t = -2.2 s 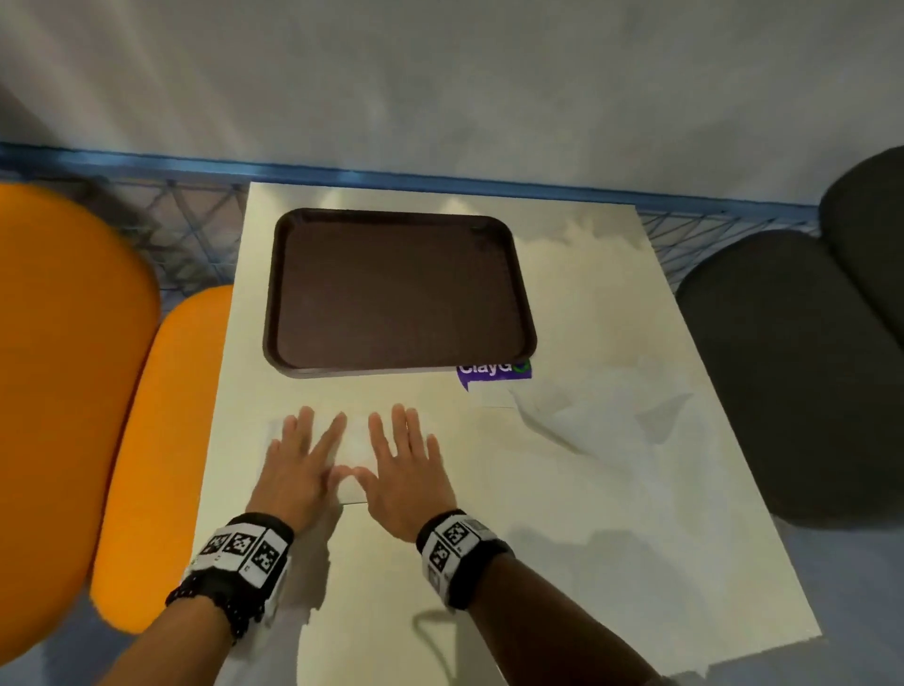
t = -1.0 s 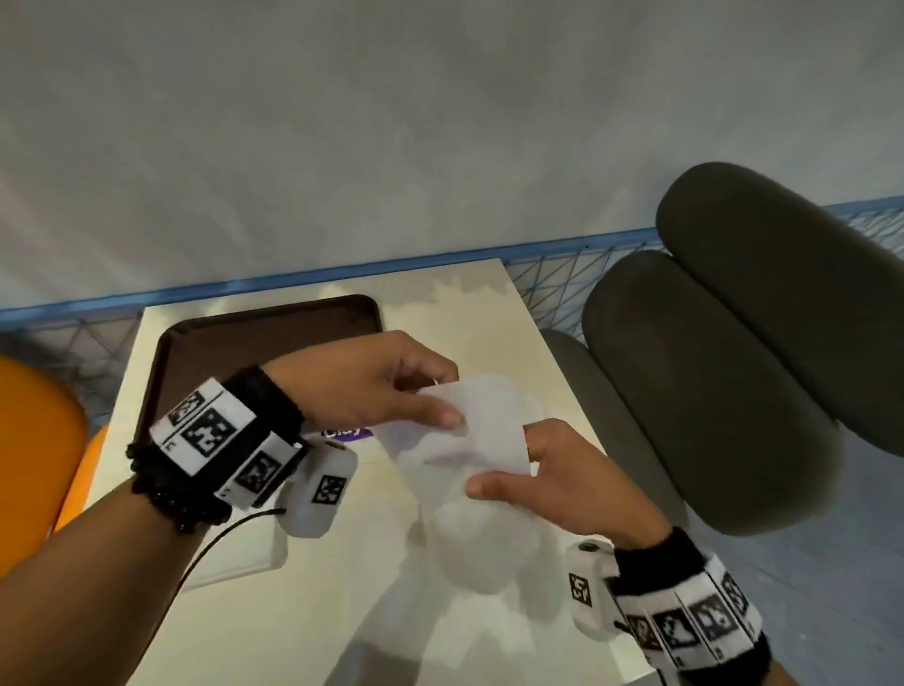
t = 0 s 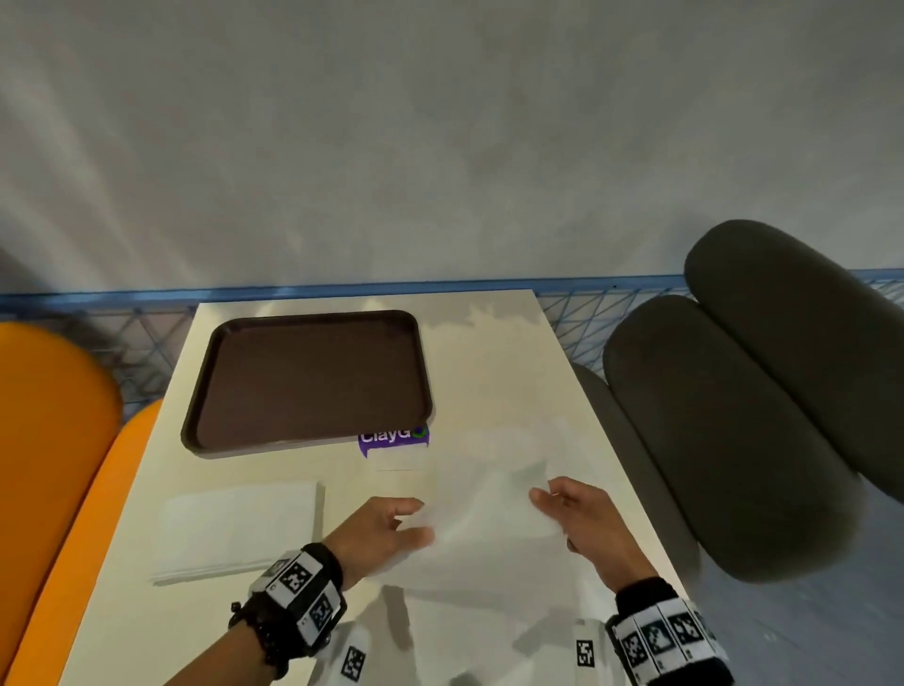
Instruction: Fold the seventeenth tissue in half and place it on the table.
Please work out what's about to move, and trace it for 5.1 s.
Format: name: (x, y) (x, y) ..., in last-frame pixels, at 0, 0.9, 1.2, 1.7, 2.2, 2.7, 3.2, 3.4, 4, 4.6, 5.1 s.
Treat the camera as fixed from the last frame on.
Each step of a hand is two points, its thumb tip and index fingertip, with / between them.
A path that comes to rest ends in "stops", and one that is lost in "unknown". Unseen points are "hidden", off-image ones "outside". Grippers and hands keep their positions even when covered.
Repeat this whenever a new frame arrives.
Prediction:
white paper tissue: (483, 530) (496, 517) (443, 480) (351, 531) (354, 475) (333, 469) (293, 522) (286, 537) (211, 548) (186, 603) (224, 523)
left hand: (440, 528)/(439, 511) (438, 433)/(460, 436) (396, 396)/(428, 401) (292, 427)/(338, 413) (276, 433)/(305, 422) (238, 442)/(272, 404) (253, 447)/(264, 453) (298, 514)/(327, 461) (215, 471)/(223, 472) (193, 578)/(208, 545) (183, 522)/(173, 539)
right hand: (530, 488)/(551, 505) (577, 459)/(552, 491) (558, 478)/(555, 516) (403, 483)/(386, 464) (426, 433)/(417, 412) (448, 436)/(431, 409) (484, 468)/(450, 468) (319, 503)/(312, 457) (401, 525)/(412, 527) (214, 567)/(241, 582) (288, 513)/(292, 528)

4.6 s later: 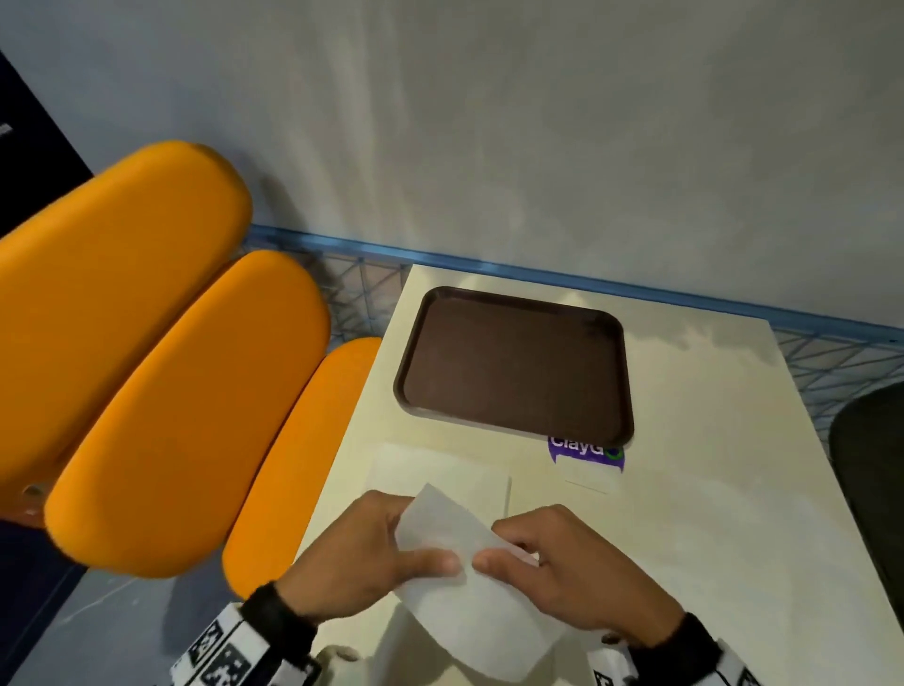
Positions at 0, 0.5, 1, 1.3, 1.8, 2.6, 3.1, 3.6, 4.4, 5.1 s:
white paper tissue: (469, 591) (436, 488) stops
white paper tissue: hidden hidden hidden hidden (702, 672) outside (738, 672) (729, 584) (776, 604) (600, 639)
left hand: (468, 565)/(467, 528) (394, 470)/(387, 483) (405, 455)/(393, 432) (436, 511)/(432, 455) (658, 626)/(645, 585) (728, 671)/(683, 547) (725, 603)/(708, 589) (701, 513)/(688, 401) (681, 529)/(659, 507) (603, 559)/(610, 549)
right hand: (472, 553)/(498, 581) (483, 496)/(492, 515) (472, 489)/(491, 468) (450, 517)/(465, 470) (731, 653)/(775, 636) outside/(814, 685) (797, 636)/(814, 622) (796, 623)/(747, 556) (847, 593)/(848, 593) (690, 631)/(677, 643)

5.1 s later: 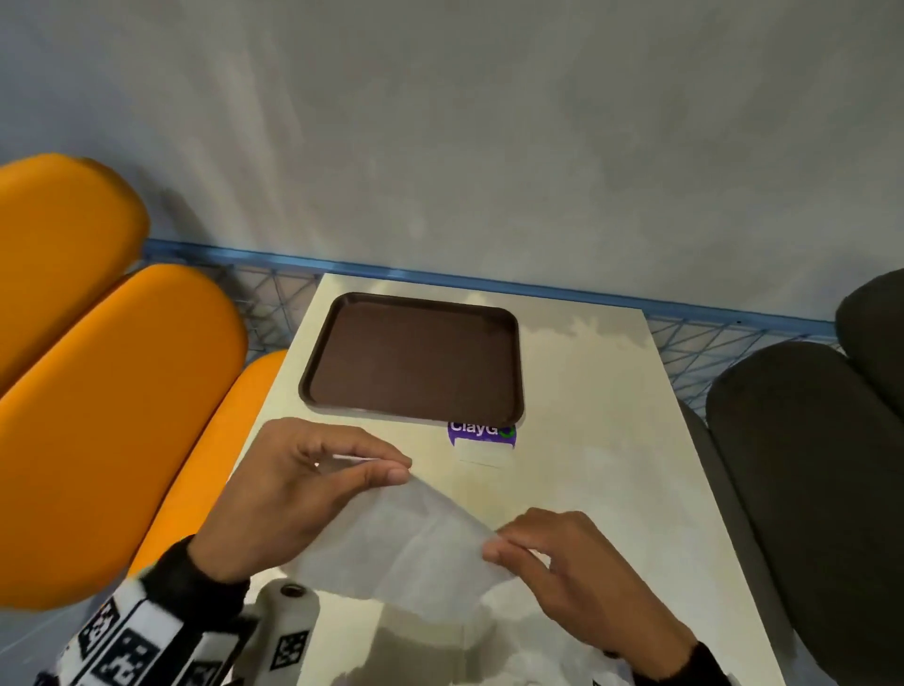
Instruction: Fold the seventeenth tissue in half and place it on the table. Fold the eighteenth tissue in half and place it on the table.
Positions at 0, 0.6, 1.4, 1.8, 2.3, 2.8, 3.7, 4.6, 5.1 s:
white paper tissue: (403, 545) (319, 559) (329, 473) stops
white paper tissue: hidden hidden hidden hidden (548, 590) (592, 574) (699, 591) (543, 519) (529, 608)
left hand: (403, 478)/(412, 471) (319, 534)/(333, 513) (285, 459)/(270, 444) (336, 494)/(335, 446) (501, 621)/(503, 589) (514, 566)/(509, 551) (604, 542)/(612, 526) (542, 541)/(552, 507) (551, 547)/(552, 469)
right hand: (490, 537)/(502, 560) (334, 543)/(371, 567) (387, 475)/(403, 475) (358, 494)/(375, 455) (569, 551)/(605, 558) (604, 535)/(621, 548) (822, 566)/(763, 506) (556, 506)/(551, 534) (543, 553)/(597, 598)

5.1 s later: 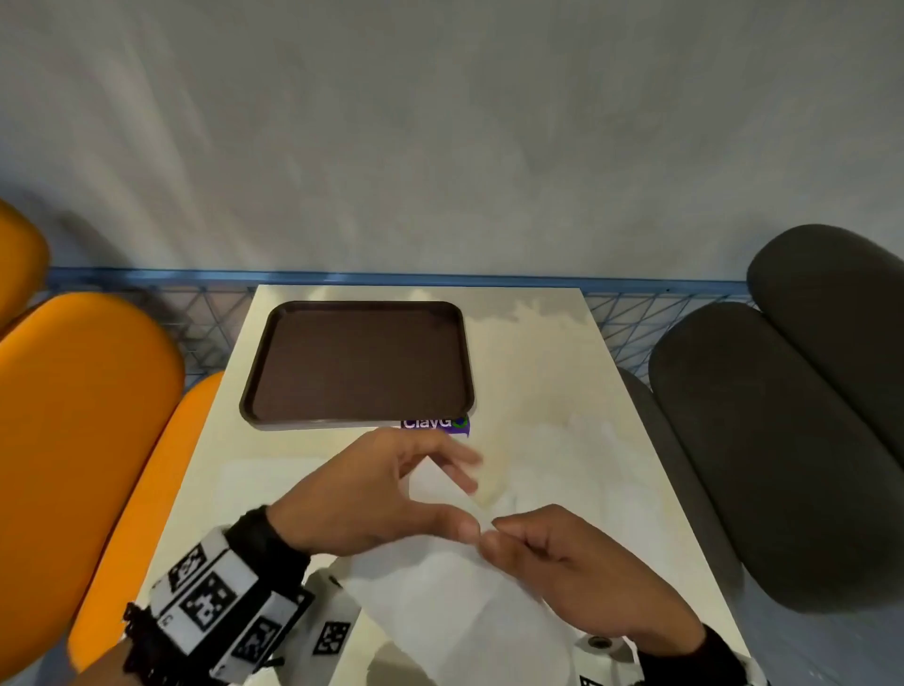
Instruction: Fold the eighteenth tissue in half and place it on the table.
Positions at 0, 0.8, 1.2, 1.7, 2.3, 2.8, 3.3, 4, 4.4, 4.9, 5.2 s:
white paper tissue: (452, 587) (283, 556) (241, 497) (248, 471) (272, 485) stops
white paper tissue: hidden hidden hidden hidden hidden (494, 595) (471, 529) (400, 512) (424, 521) (435, 614) (444, 601)
left hand: (483, 525)/(484, 450) (332, 561)/(347, 481) (229, 503)/(230, 517) (230, 472)/(214, 470) (321, 496)/(303, 449) (507, 533)/(488, 513) (442, 496)/(465, 479) (405, 498)/(415, 466) (437, 496)/(437, 467) (450, 593)/(468, 516) (417, 503)/(418, 523)
right hand: (481, 533)/(537, 567) (353, 545)/(410, 563) (325, 506)/(323, 509) (336, 477)/(356, 476) (341, 487)/(347, 474) (552, 602)/(551, 591) (536, 511)/(520, 544) (477, 460)/(486, 451) (440, 488)/(461, 522) (455, 553)/(500, 572) (476, 556)/(518, 573)

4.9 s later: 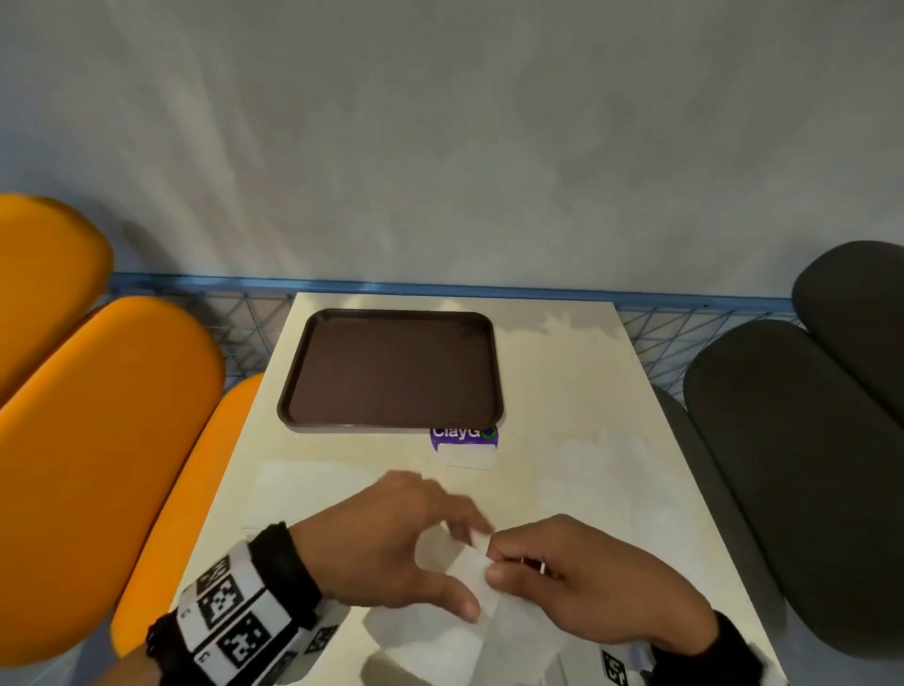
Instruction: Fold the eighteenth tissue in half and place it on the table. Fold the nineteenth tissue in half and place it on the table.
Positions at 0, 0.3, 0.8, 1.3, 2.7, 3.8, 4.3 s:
white paper tissue: (466, 622) (475, 609) (443, 567) (360, 562) (305, 491) stops
left hand: (483, 601)/(500, 526) (452, 510)/(452, 529) (415, 452)/(421, 473) (380, 481)/(392, 494) (316, 490)/(324, 459) (548, 537)/(527, 507) (532, 554)/(515, 545)
right hand: (488, 562)/(533, 584) (508, 566)/(551, 587) (501, 555)/(551, 585) (388, 555)/(422, 582) (323, 511)/(353, 478) (567, 640)/(580, 597) (581, 631)/(583, 594)

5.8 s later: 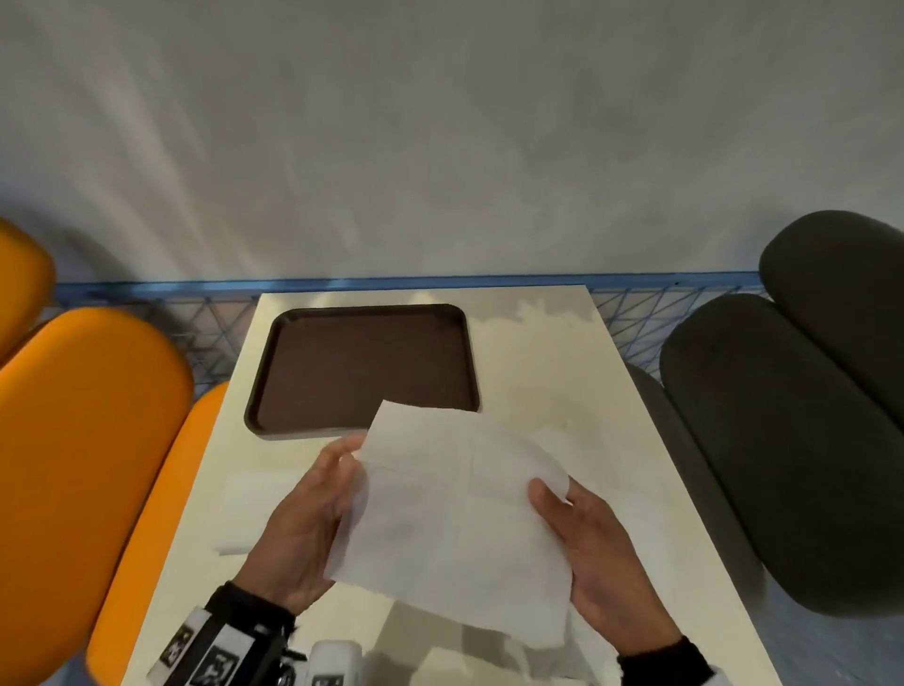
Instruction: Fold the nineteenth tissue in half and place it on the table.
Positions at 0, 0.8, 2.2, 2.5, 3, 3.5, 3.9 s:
white paper tissue: (455, 521) (450, 509) (385, 555) (357, 616) (290, 579) (296, 509) (299, 503)
left hand: (365, 460)/(380, 429) (385, 471)/(389, 462) (427, 555)/(433, 563) (346, 544)/(357, 476) (237, 568)/(239, 576) (235, 503)/(222, 507) (292, 507)/(301, 472)
right hand: (532, 484)/(513, 466) (522, 506)/(529, 497) (396, 585)/(406, 585) (379, 563)/(422, 594) (339, 565)/(344, 581) (336, 498)/(347, 504) (301, 522)/(313, 478)

